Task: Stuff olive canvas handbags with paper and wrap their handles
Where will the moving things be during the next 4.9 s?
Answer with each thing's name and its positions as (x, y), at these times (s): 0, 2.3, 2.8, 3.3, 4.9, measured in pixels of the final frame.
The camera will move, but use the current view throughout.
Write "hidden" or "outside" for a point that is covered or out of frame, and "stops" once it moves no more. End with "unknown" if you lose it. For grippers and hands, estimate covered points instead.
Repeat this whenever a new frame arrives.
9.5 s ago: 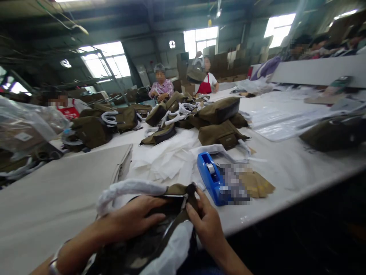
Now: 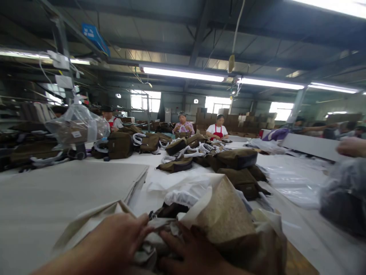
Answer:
olive canvas handbag with white-wrapped handles: (176, 212) (179, 202) stops
large beige sheet of stuffing paper: (192, 228) hidden (200, 219) (198, 224) (166, 227)
coiled dark shoulder strap: hidden (200, 250) (196, 238) (179, 216) hidden

